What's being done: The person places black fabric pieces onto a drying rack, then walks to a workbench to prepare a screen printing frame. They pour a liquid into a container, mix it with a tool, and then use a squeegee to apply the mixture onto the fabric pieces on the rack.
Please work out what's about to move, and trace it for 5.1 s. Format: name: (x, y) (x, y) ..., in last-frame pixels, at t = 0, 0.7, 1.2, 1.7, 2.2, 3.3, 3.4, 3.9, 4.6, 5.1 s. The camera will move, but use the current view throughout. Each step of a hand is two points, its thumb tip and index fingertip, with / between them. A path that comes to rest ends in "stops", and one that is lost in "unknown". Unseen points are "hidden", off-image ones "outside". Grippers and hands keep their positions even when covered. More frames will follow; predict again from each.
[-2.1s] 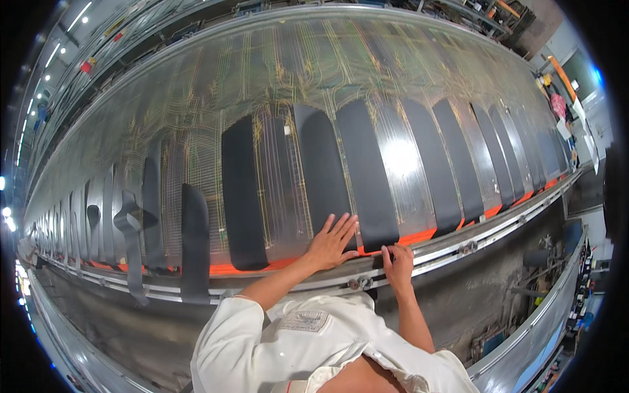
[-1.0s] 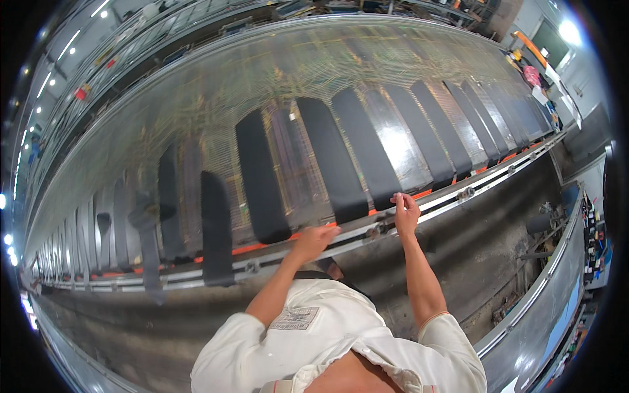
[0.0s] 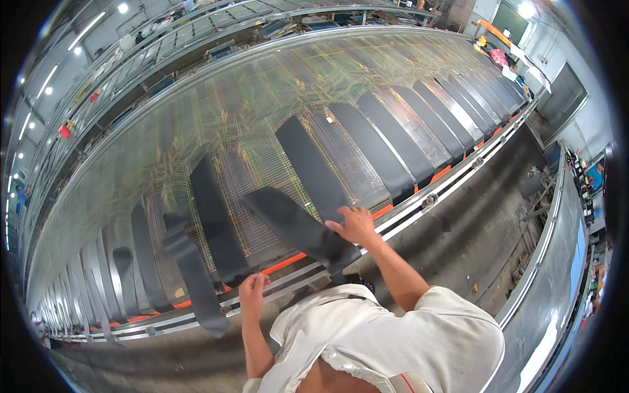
long black fabric piece: (298, 226) (307, 232) (259, 179) (211, 240) (216, 280) (267, 199) (264, 198) (276, 198) stops
left hand: (263, 275)/(269, 279) (286, 230)/(296, 245) (180, 186)/(179, 184) (115, 238)/(106, 229) (106, 269)/(105, 256) (247, 144)/(246, 142) (250, 145)/(248, 143) (263, 145)/(260, 144) stops
right hand: (329, 218)/(342, 219) (312, 247)/(313, 234) (362, 202)/(366, 195) (320, 214)/(318, 209) (329, 254)/(325, 249) (309, 254)/(314, 255) (311, 253)/(317, 254) (320, 254)/(325, 255) stops

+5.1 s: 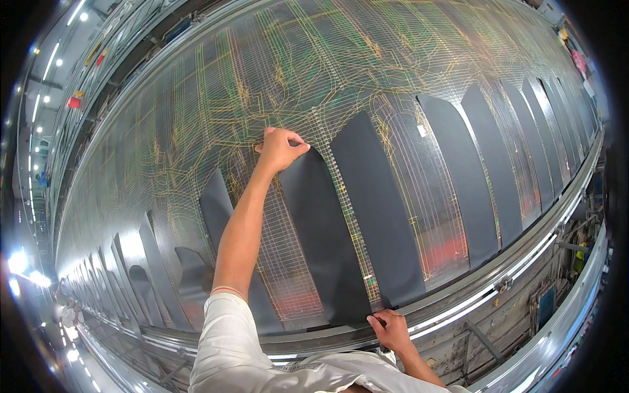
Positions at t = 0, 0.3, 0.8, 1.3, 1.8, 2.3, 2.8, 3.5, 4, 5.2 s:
long black fabric piece: (323, 234) (321, 234) (326, 236) (327, 237) (325, 238) (327, 238) (330, 245) stops
left hand: (309, 148)/(301, 147) (310, 148)/(300, 145) (307, 144)/(299, 142) (306, 142)/(298, 141) (307, 142)/(297, 141) (309, 153)/(298, 137) (337, 177)/(323, 146) (362, 280)/(356, 246) (332, 178)/(307, 152) (197, 301)/(203, 293)
right hand: (368, 319)/(374, 318) (368, 318)/(373, 318) (370, 315)/(375, 316) (369, 313)/(374, 312) (370, 312)/(374, 312) (371, 310)/(376, 311) (373, 309)/(380, 311) (402, 305)/(404, 307) (401, 304)/(402, 309) (239, 338)/(248, 335)

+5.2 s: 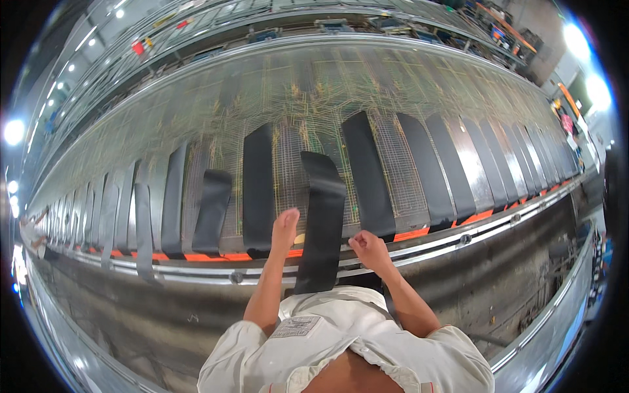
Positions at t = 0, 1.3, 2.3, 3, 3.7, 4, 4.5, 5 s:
long black fabric piece: (322, 222) (240, 200) (243, 198) (270, 222) (327, 187) (329, 190) (327, 187) (325, 187)
left hand: (295, 210)/(296, 210) (160, 162)/(155, 146) (155, 153)/(150, 134) (229, 184)/(229, 174) (322, 126)/(320, 127) stops
right hand: (346, 243)/(350, 246) (321, 244)/(320, 237) (352, 226)/(350, 221) (331, 253)/(330, 249) (344, 248)/(348, 253) (351, 245)/(350, 250) stops

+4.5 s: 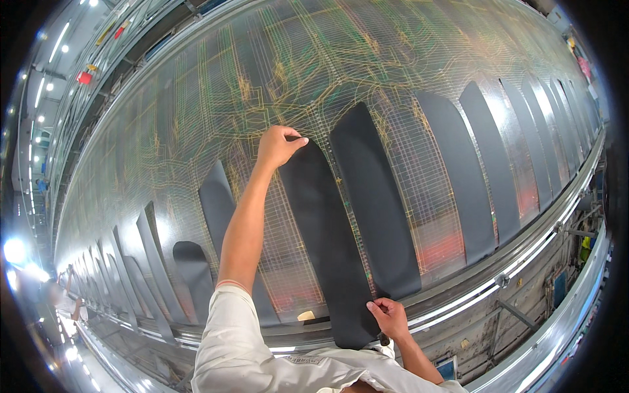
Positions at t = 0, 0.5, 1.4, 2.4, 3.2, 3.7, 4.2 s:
long black fabric piece: (327, 236) (324, 237) (321, 245) (333, 248) (325, 237) (325, 232) (325, 221)
left hand: (307, 141)/(297, 142) (305, 140)/(295, 138) (302, 138)/(294, 135) (318, 154)/(309, 132) (363, 304)/(364, 271) (348, 289)/(362, 266) (341, 282)/(360, 266)
right hand: (369, 304)/(371, 308) (368, 304)/(370, 308) (365, 300)/(370, 308) (368, 297)/(375, 307) (373, 310)/(380, 306) (381, 308)/(381, 306) (359, 299)/(361, 275)

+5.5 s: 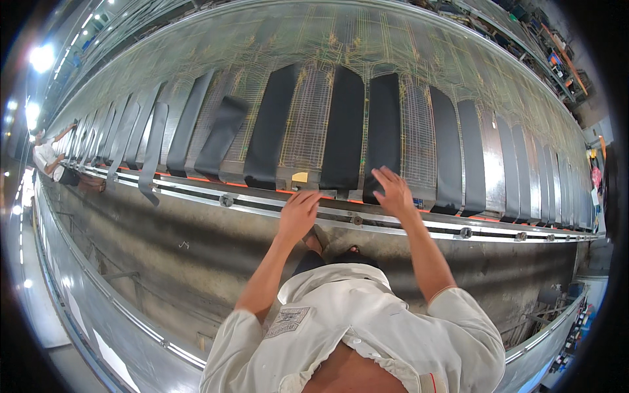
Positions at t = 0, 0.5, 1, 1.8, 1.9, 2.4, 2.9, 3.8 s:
long black fabric piece: (220, 138) (220, 138) (220, 138) (220, 138) (220, 138) (218, 138) (215, 132) (241, 124)
left hand: (315, 208)/(319, 193) (340, 182)/(357, 165) (346, 188)/(362, 176) (227, 124)/(220, 120) (229, 122)/(220, 118) (195, 122)/(199, 119) (196, 99)/(198, 94) (256, 80)/(256, 77)
right hand: (375, 194)/(374, 170) (377, 190)/(369, 160) (379, 201)/(372, 171) (255, 164)/(260, 155) (245, 160)/(253, 151) (220, 172)/(226, 171) (232, 180)/(240, 181) (236, 181)/(241, 189)

